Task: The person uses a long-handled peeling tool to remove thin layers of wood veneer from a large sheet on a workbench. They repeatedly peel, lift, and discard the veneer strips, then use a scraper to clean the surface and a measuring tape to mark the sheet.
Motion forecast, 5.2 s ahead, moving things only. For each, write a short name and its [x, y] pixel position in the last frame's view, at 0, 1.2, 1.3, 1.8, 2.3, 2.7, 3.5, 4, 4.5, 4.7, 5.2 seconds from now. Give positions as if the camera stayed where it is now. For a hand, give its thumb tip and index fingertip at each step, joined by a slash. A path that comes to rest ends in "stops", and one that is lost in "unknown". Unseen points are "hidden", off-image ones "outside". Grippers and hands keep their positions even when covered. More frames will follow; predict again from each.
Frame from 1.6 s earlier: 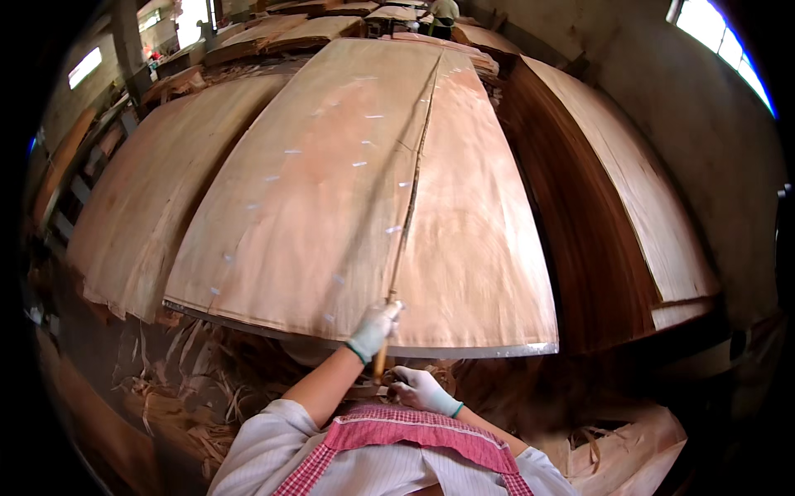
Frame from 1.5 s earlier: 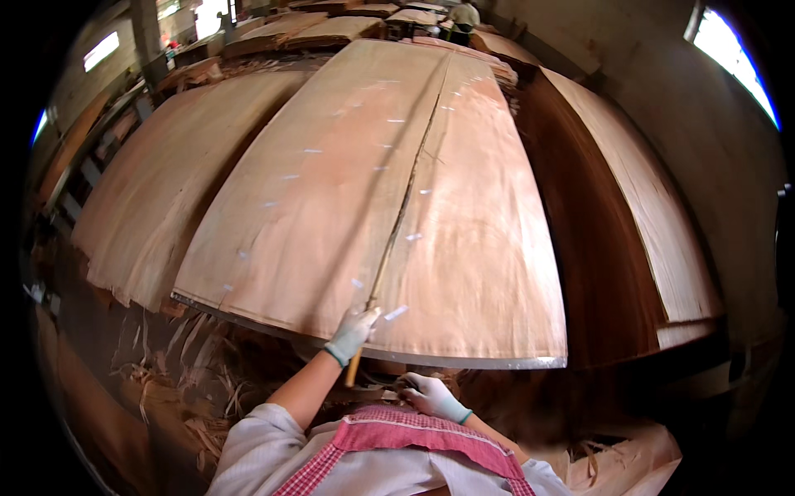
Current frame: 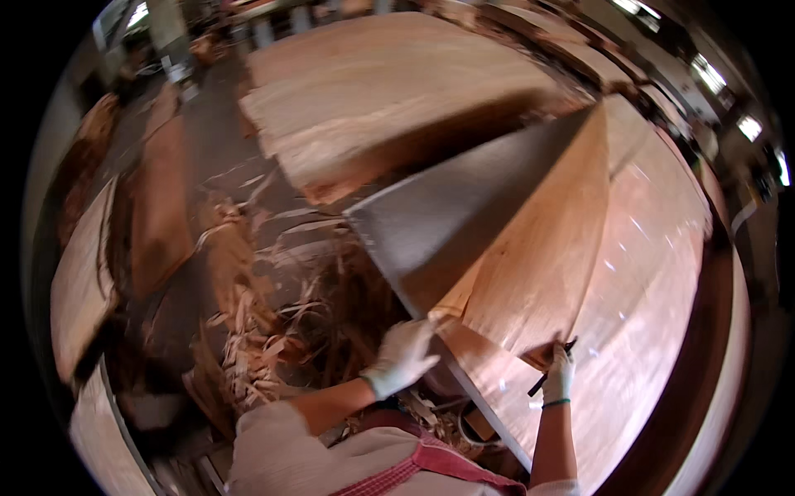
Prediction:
long bamboo stick: hidden [497, 451] [523, 475] outside hidden hidden hidden hidden hidden hidden hidden
large taped reddish veneer sheet: [590, 260] [627, 333] [638, 346] [656, 398] [676, 454] [695, 444] hidden hidden hidden hidden hidden
narrow veneer strip with a hole: hidden [560, 280] [560, 280] [543, 249] [607, 310] [604, 275] stops
small black knife: [553, 368] [562, 399] [587, 422] [629, 481] hidden hidden hidden hidden hidden hidden hidden
small pale veneer scrap: hidden [706, 250] [706, 250] [706, 250] hidden hidden hidden hidden hidden hidden [736, 391]
left hand: [437, 355]/[437, 320] [496, 444]/[495, 436] [492, 401]/[487, 399] [436, 313]/[434, 299] [595, 442]/[604, 431] outside [657, 474]/[657, 468] outside outside outside outside
right hand: [559, 339]/[554, 340] [553, 391]/[556, 385] [583, 414]/[584, 409] [625, 476]/[621, 477] outside unknown

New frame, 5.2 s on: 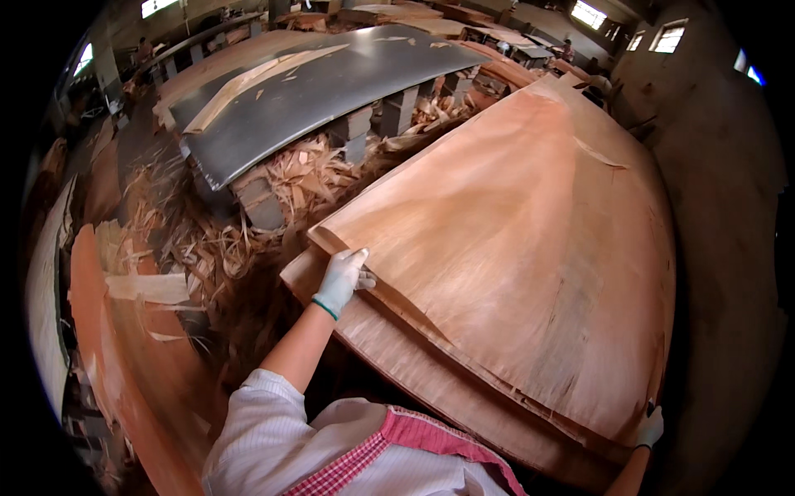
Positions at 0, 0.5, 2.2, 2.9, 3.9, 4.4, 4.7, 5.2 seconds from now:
long bamboo stick: hidden hidden hidden hidden [418, 257] [344, 193] [335, 131] [298, 153]
large taped reddish veneer sheet: [540, 248] [521, 264] [554, 263] [556, 264] [555, 235] stops
small black knife: [650, 409] hidden [605, 468] [659, 477] [345, 338] [313, 260] [314, 163] [317, 156]
left hand: [369, 247]/[368, 260] [355, 262]/[356, 270] [421, 324]/[415, 306] [418, 328]/[409, 304] [305, 337]/[323, 340] [230, 287]/[232, 284] [185, 222]/[190, 216] [161, 187]/[163, 181]
right hand: [650, 406]/[653, 413] [638, 408]/[641, 415] [603, 471]/[607, 473] [658, 476]/[660, 480] [341, 337]/[338, 346] [327, 216]/[320, 222] [321, 151]/[314, 156] [323, 152]/[314, 157]

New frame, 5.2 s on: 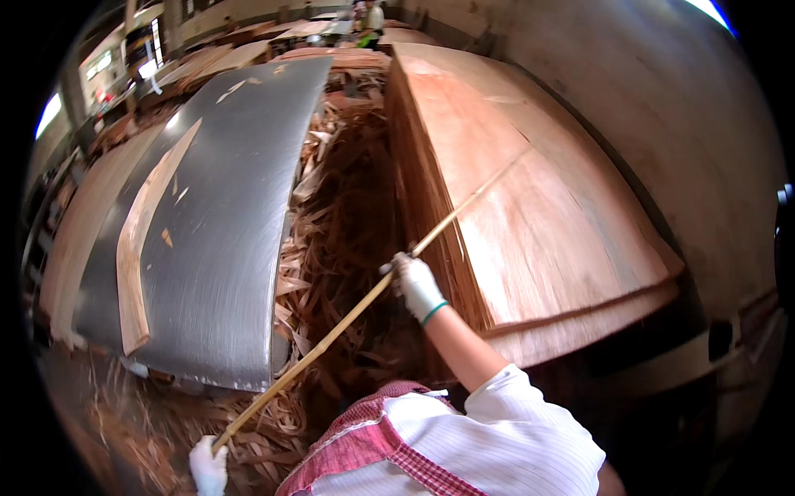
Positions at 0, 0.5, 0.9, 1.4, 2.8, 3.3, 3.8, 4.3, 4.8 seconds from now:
long bamboo stick: [391, 275] [296, 249] [356, 272] [292, 256] [81, 316] [57, 332] hidden [44, 312] [64, 322]
narrow veneer strip with a hole: [137, 223] [137, 223] [137, 223] [137, 223] [135, 249] [97, 292] [76, 382] [52, 353] [52, 353]
small black knife: [402, 263] [278, 295] [335, 305] [277, 328] [192, 305] hidden hidden hidden [90, 333]
small pale veneer scrap: [503, 99] [503, 99] [473, 80] hidden hidden hidden hidden hidden hidden
left hand: [223, 452]/[216, 445] [232, 484]/[234, 483] [240, 476]/[239, 475] [266, 484]/[267, 479] [130, 457]/[136, 457] [83, 429]/[86, 430] unknown
right hand: [407, 255]/[399, 266] [271, 297]/[271, 302] [318, 308]/[318, 316] [268, 334]/[268, 337] [168, 302]/[178, 297] [100, 358]/[103, 357] [91, 351]/[95, 351] [124, 386]/[130, 388] [88, 335]/[93, 336]

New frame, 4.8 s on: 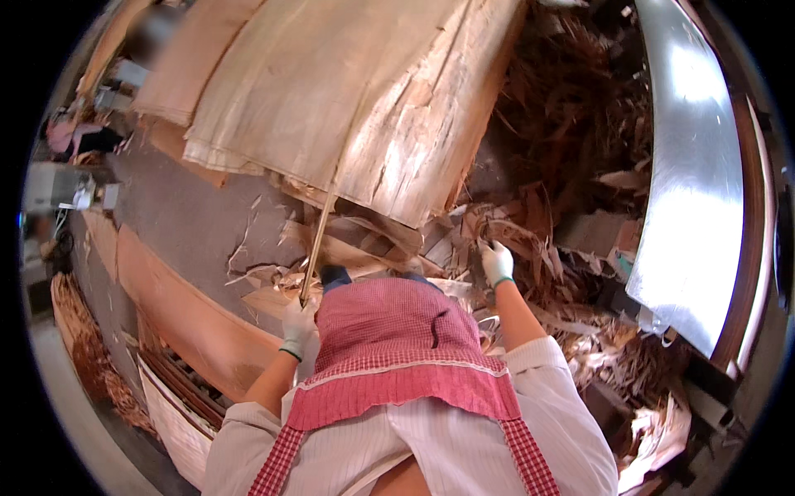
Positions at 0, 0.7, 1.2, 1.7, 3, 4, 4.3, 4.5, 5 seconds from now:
long bamboo stick: [334, 188] [352, 96] [379, 58] [321, 216] hidden [224, 188] [293, 196] [321, 265] [462, 449]
large cracked pale veneer sheet: [360, 105] [360, 105] [337, 37] [330, 36] [287, 57] [214, 67] [232, 42] [243, 32] [308, 77]
small black knife: [487, 238] [433, 227] [413, 209] [277, 134] [347, 155] [261, 101] [328, 96] [371, 123] [546, 356]
left hand: [315, 291]/[315, 293] [272, 293]/[271, 296] [308, 199]/[303, 205] [318, 232]/[317, 236] [286, 170]/[289, 182] [228, 151]/[245, 156] [203, 146]/[215, 145] [201, 168]/[207, 167] [191, 241]/[198, 233]
right hand: [484, 244]/[488, 243] [419, 228]/[434, 231] [406, 209]/[412, 208] [278, 138]/[286, 136] [339, 152]/[344, 156] [253, 103]/[258, 108] [311, 100]/[318, 104] [351, 129]/[357, 133] [521, 348]/[520, 349]

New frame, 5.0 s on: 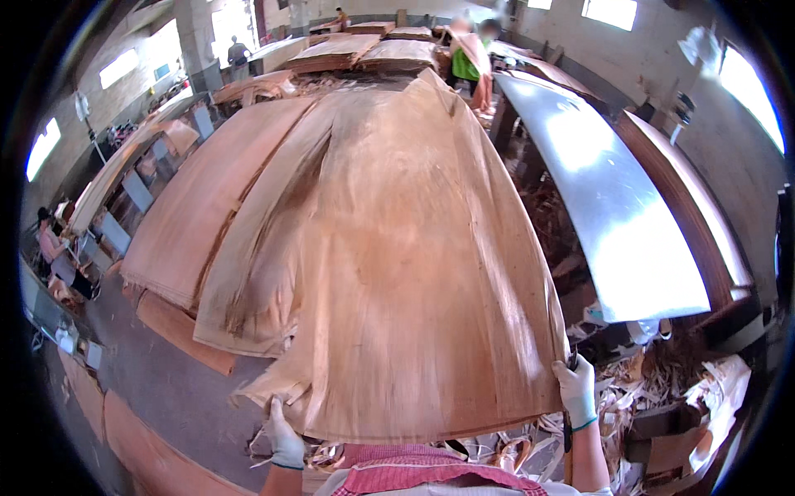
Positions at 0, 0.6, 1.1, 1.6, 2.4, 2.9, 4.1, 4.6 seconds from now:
long bamboo stick: [568, 446] [668, 391] [691, 350] [703, 324] [684, 336] [676, 315] [683, 246] [695, 315]
large cracked pale veneer sheet: [416, 260] [573, 242] [617, 203] [632, 230] [636, 225] [638, 239] [660, 227] [659, 225]
small black knife: [573, 358] [678, 318] hidden hidden [679, 296] [679, 318] [696, 341] [697, 329]
left hand: [275, 399]/[278, 394] [480, 334]/[479, 326] [613, 248]/[613, 241] [639, 295]/[637, 292] [610, 324]/[608, 324] [610, 307]/[606, 308] [595, 312]/[588, 315] [591, 312]/[583, 315]
right hand: [557, 364]/[557, 367] [668, 321]/[667, 322] [698, 270]/[697, 266] [695, 274]/[694, 274] [677, 297]/[679, 298] [678, 318]/[678, 317] [695, 339]/[698, 341] [697, 329]/[699, 331]

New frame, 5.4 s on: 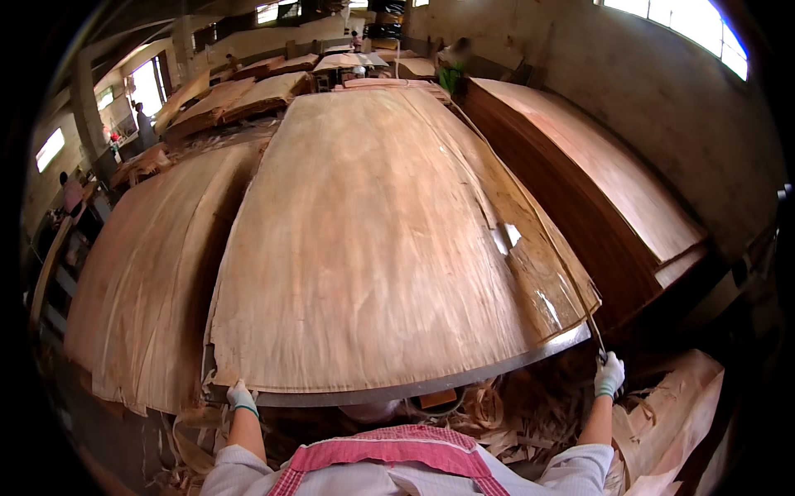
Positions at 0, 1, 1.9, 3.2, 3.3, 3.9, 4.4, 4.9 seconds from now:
long bamboo stick: [547, 236] [343, 247] [293, 250] [290, 256] [289, 262] [269, 291] [303, 250] [321, 260]
large cracked pale veneer sheet: [379, 236] [342, 255] [375, 252] [379, 249] [377, 247] [349, 263] [309, 282] [309, 282]
small black knife: [601, 357] [377, 373] [499, 361] [495, 367] [495, 366] [505, 361] hidden hidden
left hand: [239, 378]/[239, 381] [317, 379]/[329, 380] [255, 380]/[262, 383] [256, 385]/[257, 384] [257, 385]/[258, 385] [280, 399]/[290, 409] [371, 363]/[368, 360] [309, 432]/[319, 435]
right hand: [600, 358]/[606, 361] [374, 377]/[375, 375] [492, 353]/[492, 360] [486, 364]/[484, 365] [487, 364]/[485, 365] [494, 358]/[494, 364] [483, 394]/[479, 407] [407, 433]/[412, 441]

